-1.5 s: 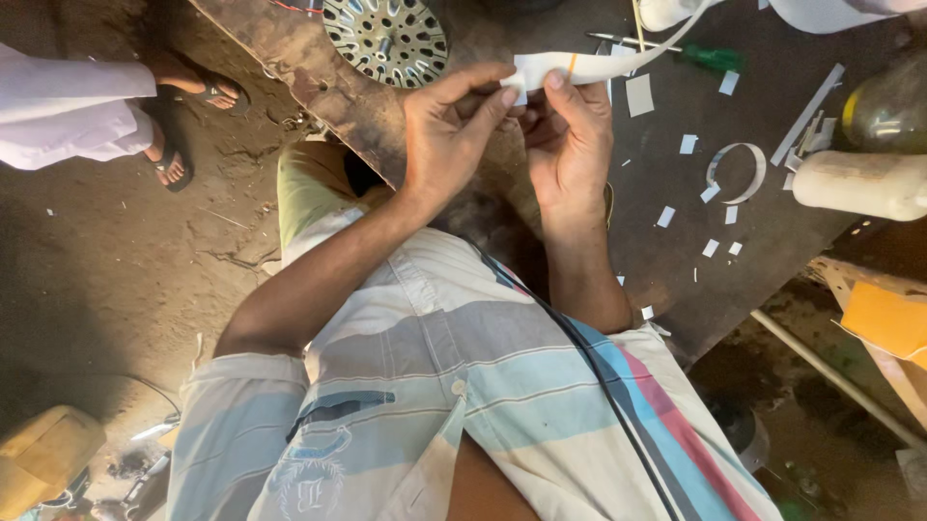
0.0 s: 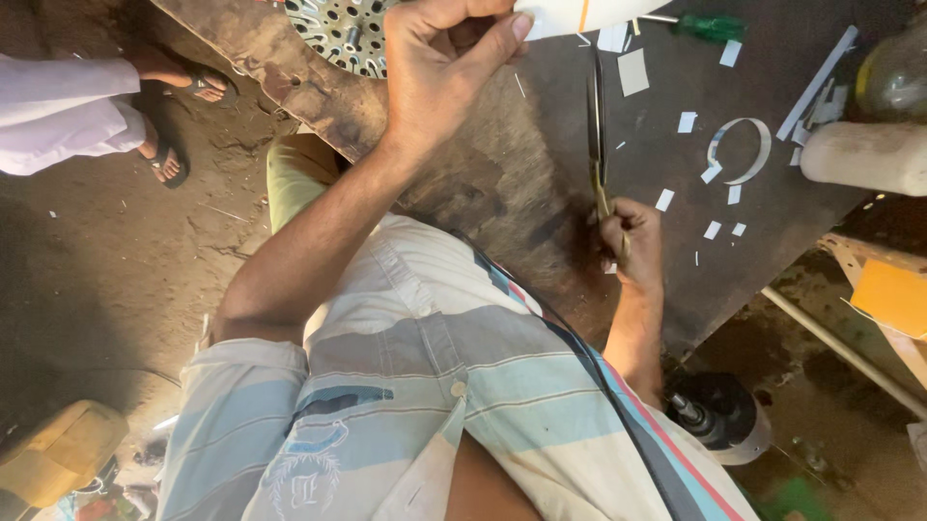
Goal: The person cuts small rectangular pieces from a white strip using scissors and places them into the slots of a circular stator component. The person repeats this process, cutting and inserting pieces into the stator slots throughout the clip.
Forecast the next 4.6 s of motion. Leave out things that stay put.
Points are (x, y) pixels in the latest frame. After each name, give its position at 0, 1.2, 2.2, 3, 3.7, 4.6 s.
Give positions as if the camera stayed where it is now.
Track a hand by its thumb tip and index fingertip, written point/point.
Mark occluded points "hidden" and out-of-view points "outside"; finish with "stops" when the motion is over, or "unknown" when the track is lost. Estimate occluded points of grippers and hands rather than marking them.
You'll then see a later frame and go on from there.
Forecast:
brass-handled scissors: (598, 166) (540, 144) (551, 157) (551, 157) (552, 157) (536, 172)
long curled white paper strip: (608, 9) (680, 62) (718, 39) (646, 40) (615, 58) (602, 54)
small white paper piece: (521, 23) (485, 91) (506, 105) (528, 102) (538, 64) (538, 55)
left hand: (521, 20)/(522, 13) (477, 87)/(485, 64) (503, 106)/(515, 89) (522, 105)/(534, 75) (530, 70)/(532, 51) (529, 56)/(530, 40)
right hand: (599, 213)/(588, 223) (530, 199)/(551, 192) (653, 47)/(652, 30) (563, 89)/(564, 81) (562, 229)/(571, 191) (546, 224)/(522, 219)

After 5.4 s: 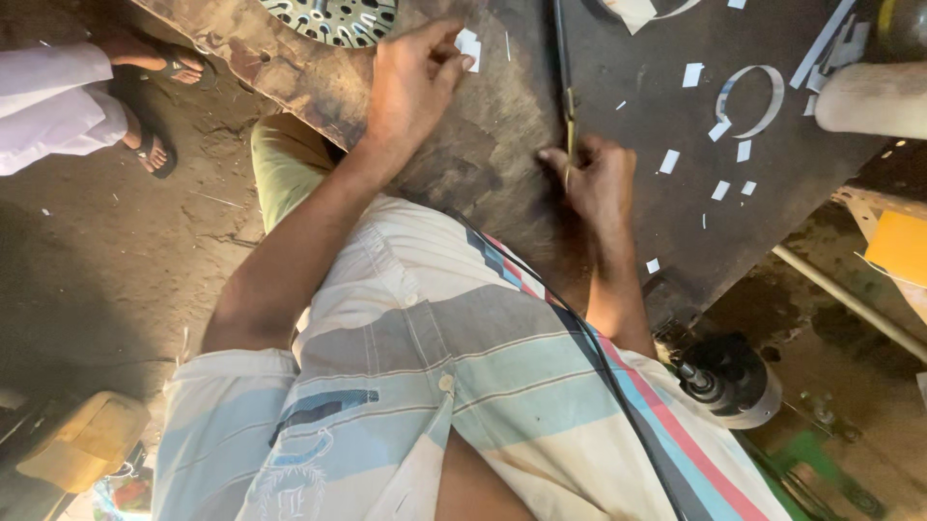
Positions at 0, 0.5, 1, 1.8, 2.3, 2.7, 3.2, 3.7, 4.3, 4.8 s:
brass-handled scissors: (569, 104) (585, 73) stops
round slotted metal stator: (330, 12) (354, 2) (335, 3) (336, 17) (339, 20) (346, 10) (343, 20) (347, 22) (341, 31) (352, 21)
small white paper piece: (471, 58) (471, 58) (420, 106) outside outside hidden hidden hidden hidden hidden
small white paper piece: (465, 41) (464, 41) (464, 41) hidden hidden (463, 46) (373, 144) (366, 85) outside hidden
small white paper piece: hidden (505, 55) (506, 103) stops
left hand: (467, 52)/(463, 15) outside outside outside outside outside outside outside outside outside
right hand: (546, 157)/(561, 153) (470, 124)/(495, 62) (398, 187)/(407, 118) (380, 10)/outside outside (436, 124)/(458, 64) (382, 181)/(372, 161) (405, 142)/(394, 124) outside (494, 7)/outside

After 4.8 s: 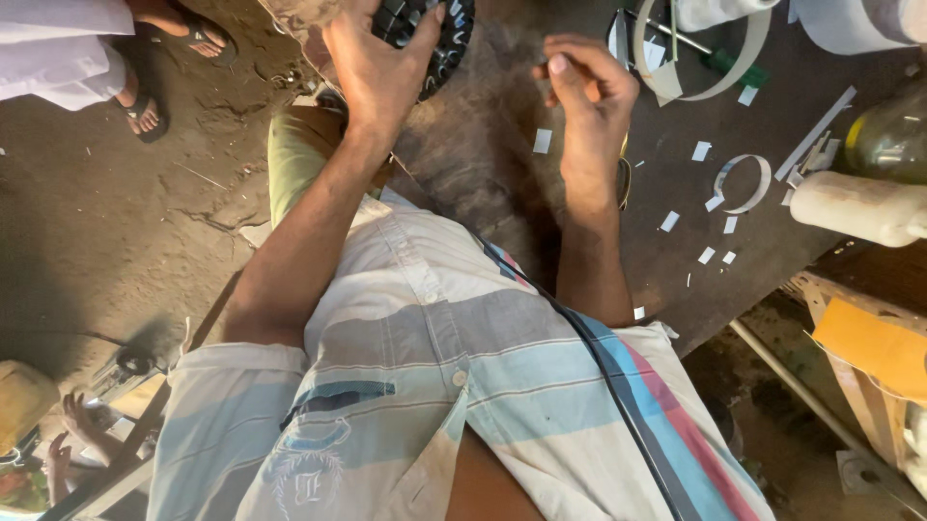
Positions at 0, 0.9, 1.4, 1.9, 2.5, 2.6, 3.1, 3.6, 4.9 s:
brass-handled scissors: (623, 152) (623, 152) (623, 152) (623, 152) (623, 152) (623, 152) (623, 152) (623, 152) (552, 186)
long curled white paper strip: (707, 93) (707, 93) (707, 93) (707, 93) (726, 77) (683, 108) (670, 147) (666, 148) (683, 88)
round slotted metal stator: (426, 38) (404, 43) (434, 44) (417, 23) stops
small white paper piece: (542, 140) (539, 138) (479, 142) (416, 146) (507, 113) (538, 112) (585, 134) (587, 133) (606, 71)
left hand: (437, 4)/outside outside (450, 20)/outside (409, 93)/(403, 53) (491, 109)/(504, 96) (519, 114)/(535, 93) (568, 136)/(573, 114) (567, 136)/(573, 116) (586, 71)/(586, 61)
right hand: (553, 56)/(548, 49) (542, 145)/(539, 122) (497, 152)/(507, 129) (419, 161)/(420, 139) (639, 76)/(642, 52) (640, 113)/(637, 96) (635, 143)/(629, 128) (639, 138)/(634, 126) (553, 235)/(530, 235)

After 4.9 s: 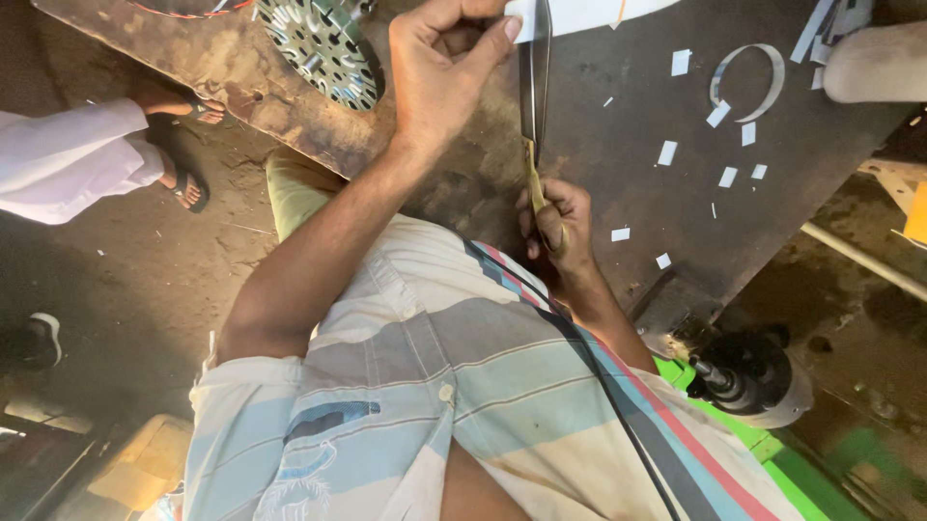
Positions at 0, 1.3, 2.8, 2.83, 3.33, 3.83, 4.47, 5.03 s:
brass-handled scissors: (530, 152) (636, 52) (523, 173) (521, 175) (507, 187) (519, 120) (542, 87) (542, 87)
long curled white paper strip: (601, 10) (625, 43) stops
round slotted metal stator: (319, 49) (319, 49) (319, 49) (319, 49) (319, 49) (319, 49) (319, 49) (364, 47)
small white paper piece: (519, 20) (523, 136) (538, 60) (541, 60) (537, 70) (496, 32) (530, 58) (481, 61)
left hand: (510, 24)/(506, 14) (514, 166)/(520, 91) (485, 80)/(476, 65) (485, 82)/(480, 64) (491, 97)/(487, 80) (467, 42)/(451, 33) (513, 79)/(506, 37) (392, 5)/outside
right hand: (541, 204)/(523, 209) (549, 126)/(579, 91) (576, 286)/(518, 207) (574, 288)/(518, 209) (552, 285)/(513, 215) (524, 177)/(537, 173) (532, 63)/(550, 41) (483, 78)/(487, 65)

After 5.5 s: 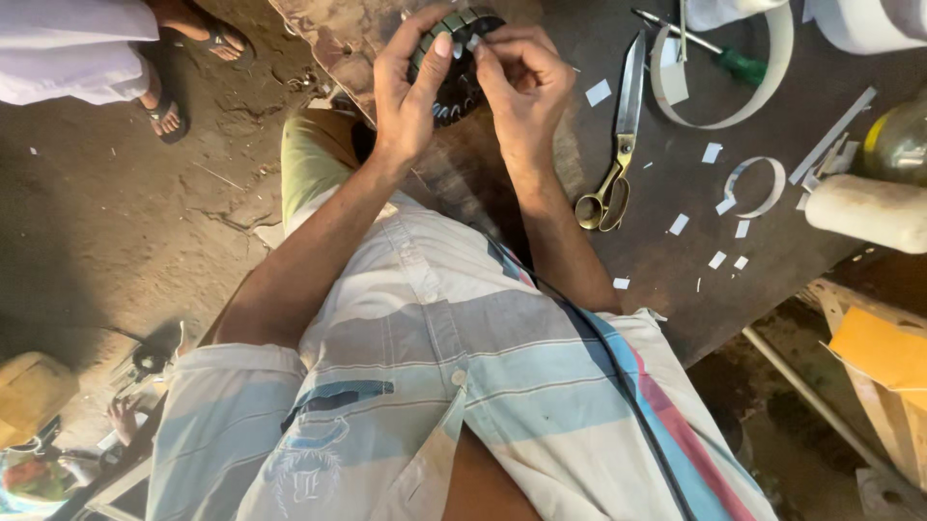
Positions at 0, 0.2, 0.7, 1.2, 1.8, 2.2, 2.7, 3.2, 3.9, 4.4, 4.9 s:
small white paper piece: (598, 93) (598, 93) (598, 93) (583, 91) (440, 150) (498, 64) (477, 61) (480, 56) (486, 57) (489, 58) (484, 50)
left hand: (449, 37)/(456, 9) (451, 36)/(457, 8) (473, 45)/(453, 22) (468, 40)/(446, 23) (470, 38)/outside (448, 34)/(452, 15) (455, 53)/(456, 34) (457, 51)/(461, 35) (460, 48)/(466, 32) (464, 47)/(468, 37) (467, 51)/(469, 52)
right hand: (482, 49)/(482, 49) (473, 44)/(477, 47) (604, 120)/(600, 118) (522, 135)/(562, 97) (453, 158)/(442, 142) (500, 82)/(508, 65) (484, 78)/(497, 67) (488, 72)/(497, 55) (492, 75)/(503, 54) (496, 75)/(506, 60) (493, 62)/(503, 57)

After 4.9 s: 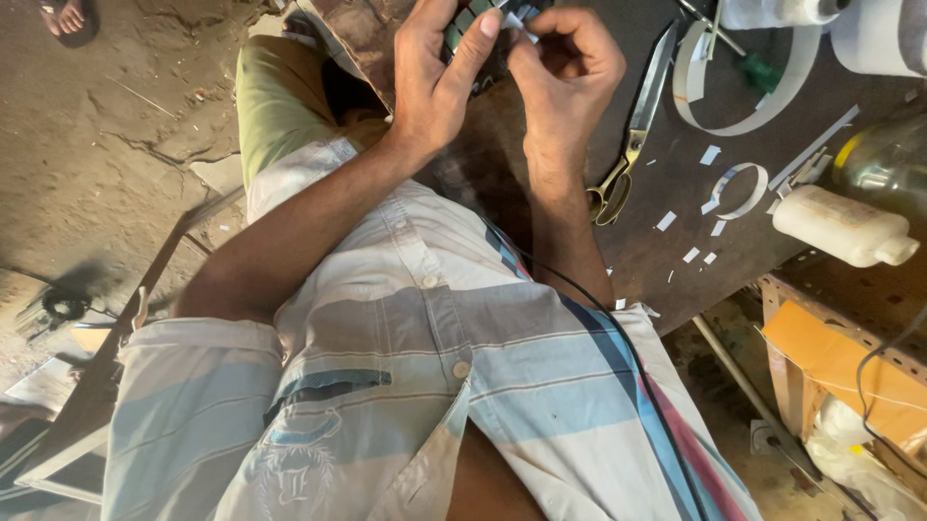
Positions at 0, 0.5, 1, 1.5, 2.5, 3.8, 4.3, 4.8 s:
round slotted metal stator: (490, 25) (479, 36) (473, 40) (470, 41) (471, 42) (508, 55) (509, 64) (482, 44)
small white paper piece: (514, 22) (514, 29) (511, 32) (516, 35) (516, 38) hidden (543, 102) hidden
left hand: (493, 18)/(490, 15) (489, 25)/(491, 22) (489, 26)/(492, 36) (494, 26)/(498, 37) (498, 26)/(499, 37) (521, 85)/(509, 29) (518, 93)/(507, 42) (465, 41)/(466, 5)
right hand: (515, 31)/(528, 28) (504, 44)/(528, 29) (500, 36)/(522, 29) (510, 40)/(524, 34) (507, 43)/(524, 32) (551, 92)/(562, 87) (538, 112)/(548, 108) (488, 63)/(493, 65)

